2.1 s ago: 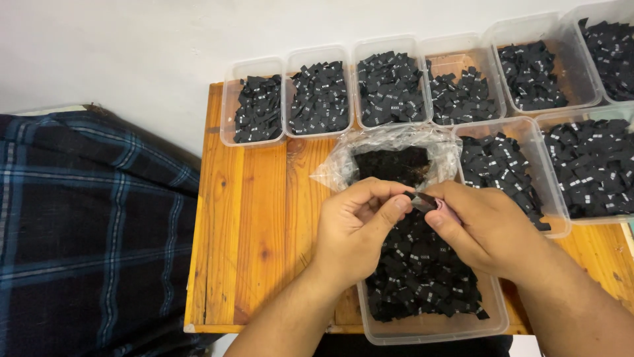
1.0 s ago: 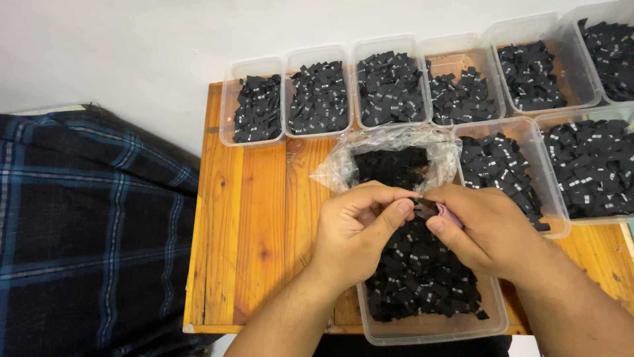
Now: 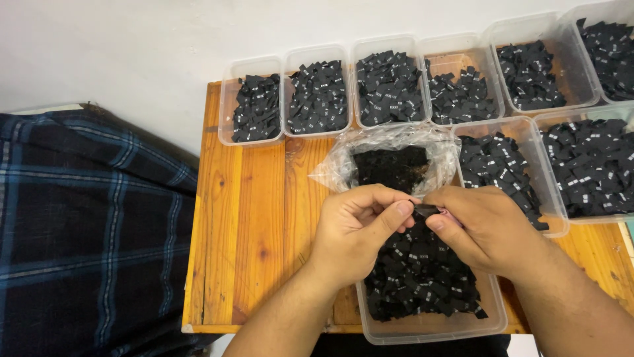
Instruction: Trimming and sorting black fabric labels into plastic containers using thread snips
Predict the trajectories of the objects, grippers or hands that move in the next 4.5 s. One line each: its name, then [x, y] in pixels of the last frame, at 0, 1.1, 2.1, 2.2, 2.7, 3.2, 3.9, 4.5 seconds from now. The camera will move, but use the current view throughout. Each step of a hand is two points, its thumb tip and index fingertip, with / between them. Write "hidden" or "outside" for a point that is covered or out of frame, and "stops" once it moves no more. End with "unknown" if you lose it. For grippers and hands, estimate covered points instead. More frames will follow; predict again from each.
pink-handled thread snips: [440, 211] [442, 204] [439, 205] [440, 206] [439, 206] [437, 205] [450, 194] [461, 210]
small black fabric label: [414, 206] [414, 200] [414, 200] [414, 201] [413, 201] [412, 201] [399, 187] [419, 204]
left hand: [407, 206]/[414, 206] [408, 203]/[413, 198] [410, 204]/[414, 200] [409, 204]/[414, 200] [409, 204]/[412, 201] [407, 203]/[412, 201] [393, 194]/[401, 177] [413, 207]/[414, 170]
right hand: [433, 220]/[424, 212] [432, 210]/[426, 208] [430, 212]/[426, 207] [430, 213]/[427, 207] [430, 213]/[424, 206] [429, 212]/[426, 208] [439, 206]/[434, 182] [427, 207]/[430, 196]

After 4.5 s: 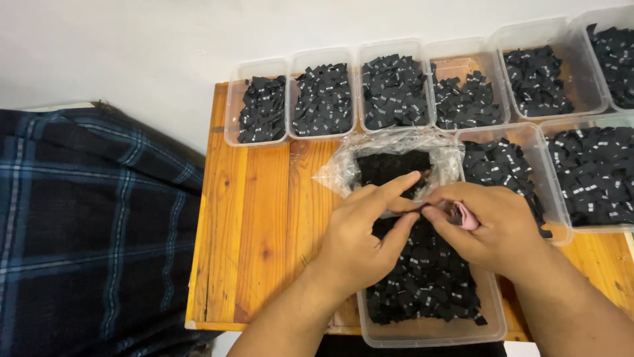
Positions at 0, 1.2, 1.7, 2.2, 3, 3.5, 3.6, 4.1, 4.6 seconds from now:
pink-handled thread snips: [463, 215] [531, 164] [513, 165] [508, 171] [507, 181] [467, 212] [469, 213] [477, 208] [476, 210]
small black fabric label: hidden hidden hidden hidden [391, 195] [419, 211] [420, 212] stops
left hand: [413, 212]/[415, 175] [413, 207]/[412, 206] [397, 224]/[405, 224] [401, 230]/[399, 236] [394, 201]/[389, 189] [415, 217]/[410, 180] [420, 218]/[413, 180] [423, 223]/[415, 175] [424, 225]/[418, 176]
right hand: [429, 212]/[431, 200] [502, 170]/[535, 191] [482, 165]/[479, 154] [475, 168]/[472, 157] [469, 175]/[464, 168] [425, 214]/[423, 203] [427, 213]/[425, 206] [435, 207]/[436, 210] [432, 212]/[434, 214]

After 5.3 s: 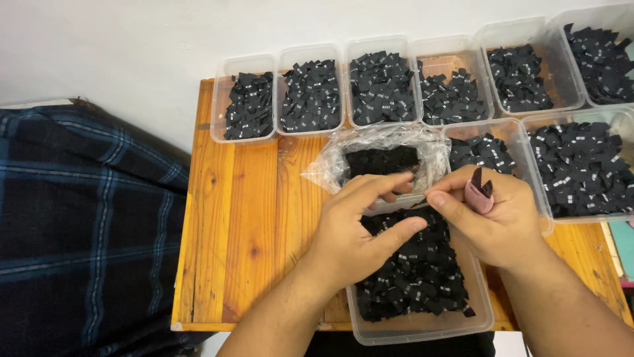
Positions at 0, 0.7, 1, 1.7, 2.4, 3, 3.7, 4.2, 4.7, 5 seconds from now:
pink-handled thread snips: [478, 193] [474, 201] [462, 205] [429, 200] [427, 200] [428, 201] [442, 189] [452, 202] [459, 201] [460, 199]
small black fabric label: [419, 203] [418, 204] [412, 204] [394, 190] [395, 192] [395, 193] [395, 193] [402, 198] [412, 204] [414, 204]
left hand: [420, 222]/[411, 178] [411, 209]/[412, 208] [412, 210]/[414, 200] [389, 193]/[394, 186] [393, 196]/[396, 189] [393, 197]/[397, 190] [389, 196]/[391, 187] [398, 203]/[397, 198] [409, 207]/[406, 202] [412, 207]/[410, 200]
right hand: [433, 196]/[434, 195] [431, 204]/[430, 199] [423, 205]/[422, 206] [419, 203]/[409, 195] [418, 204]/[408, 201] [419, 203]/[407, 200] [435, 195]/[418, 182] [421, 207]/[415, 197] [420, 208]/[423, 211] [422, 207]/[425, 211]

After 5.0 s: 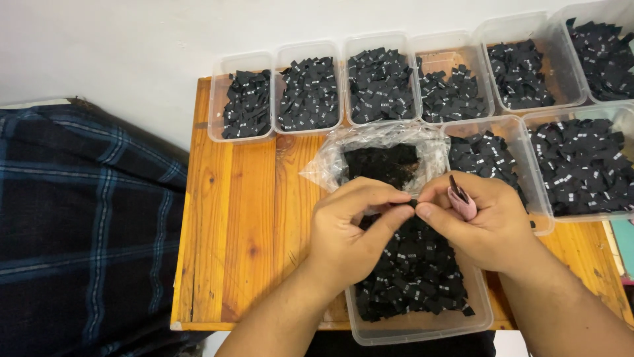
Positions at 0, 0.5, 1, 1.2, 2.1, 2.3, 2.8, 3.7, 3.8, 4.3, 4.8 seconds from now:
pink-handled thread snips: [460, 198] [464, 198] [465, 199] [465, 199] [435, 207] stops
small black fabric label: [413, 203] [419, 207] [419, 210] [418, 209] [392, 193] [392, 193] [395, 196] stops
left hand: [410, 207]/[409, 200] [421, 210]/[417, 199] [423, 215]/[415, 206] [420, 214]/[416, 205] [389, 201]/[387, 197] [389, 202]/[388, 196] [392, 203]/[391, 199] [396, 206]/[395, 198] stops
right hand: [421, 206]/[424, 210] [424, 209]/[428, 212] [425, 210]/[429, 214] [425, 210]/[427, 212] [424, 213]/[413, 196] [421, 213]/[412, 205] [418, 216]/[408, 204] stops

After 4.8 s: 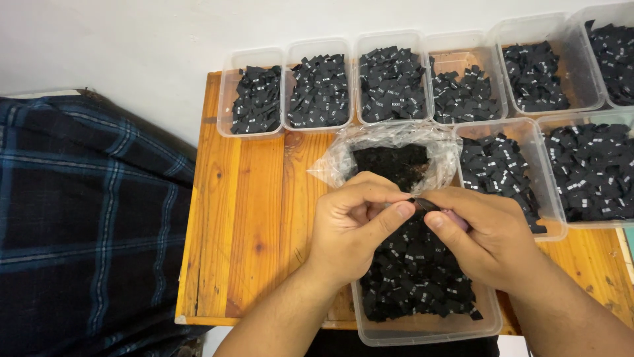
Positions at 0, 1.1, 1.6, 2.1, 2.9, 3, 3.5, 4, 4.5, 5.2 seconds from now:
pink-handled thread snips: [444, 211] [442, 214] [442, 214] [441, 212] [462, 201] [463, 203] [492, 181] [503, 173] [486, 187] [494, 185]
small black fabric label: [410, 200] [406, 201] [410, 203] [410, 202] [409, 199] [413, 200] [362, 162] [378, 178] [432, 183] [440, 190]
left hand: [409, 207]/[410, 202] [398, 202]/[401, 207] [403, 204]/[408, 210] [403, 204]/[406, 211] [400, 198]/[406, 198] [404, 201]/[410, 196] [369, 175]/[365, 163] [376, 182]/[371, 176] [412, 212]/[420, 182] [417, 208]/[419, 181]
right hand: [432, 216]/[418, 201] [429, 219]/[415, 207] [429, 220]/[413, 208] [428, 217]/[412, 208] [434, 211]/[428, 192] [433, 210]/[428, 197] [459, 184]/[454, 175] [469, 170]/[463, 165] [452, 196]/[447, 179] [455, 188]/[455, 189]

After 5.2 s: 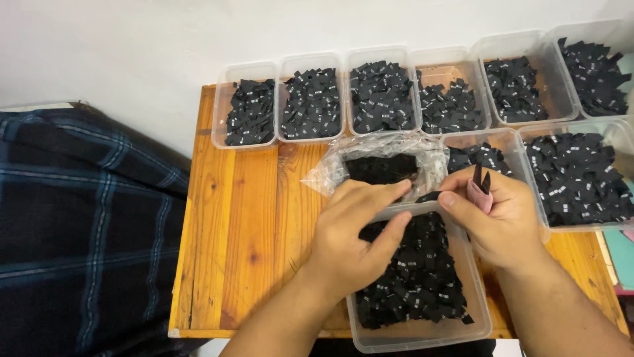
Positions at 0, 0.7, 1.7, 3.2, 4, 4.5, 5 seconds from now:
pink-handled thread snips: [479, 191] [484, 188] [481, 181] [447, 234] [459, 217] [470, 210] [466, 213]
small black fabric label: hidden hidden hidden [408, 246] [414, 221] stops
left hand: [408, 213]/[409, 188] [330, 166]/[326, 158] [358, 240]/[365, 246] [419, 258]/[406, 249] [408, 230]/[411, 234] [410, 232]/[411, 237] [417, 231]/[417, 217]
right hand: [443, 195]/[443, 195] [453, 190]/[443, 174] [450, 176]/[443, 166] [414, 243]/[417, 241] [420, 225]/[416, 213] [430, 216]/[430, 214] [427, 216]/[427, 216]

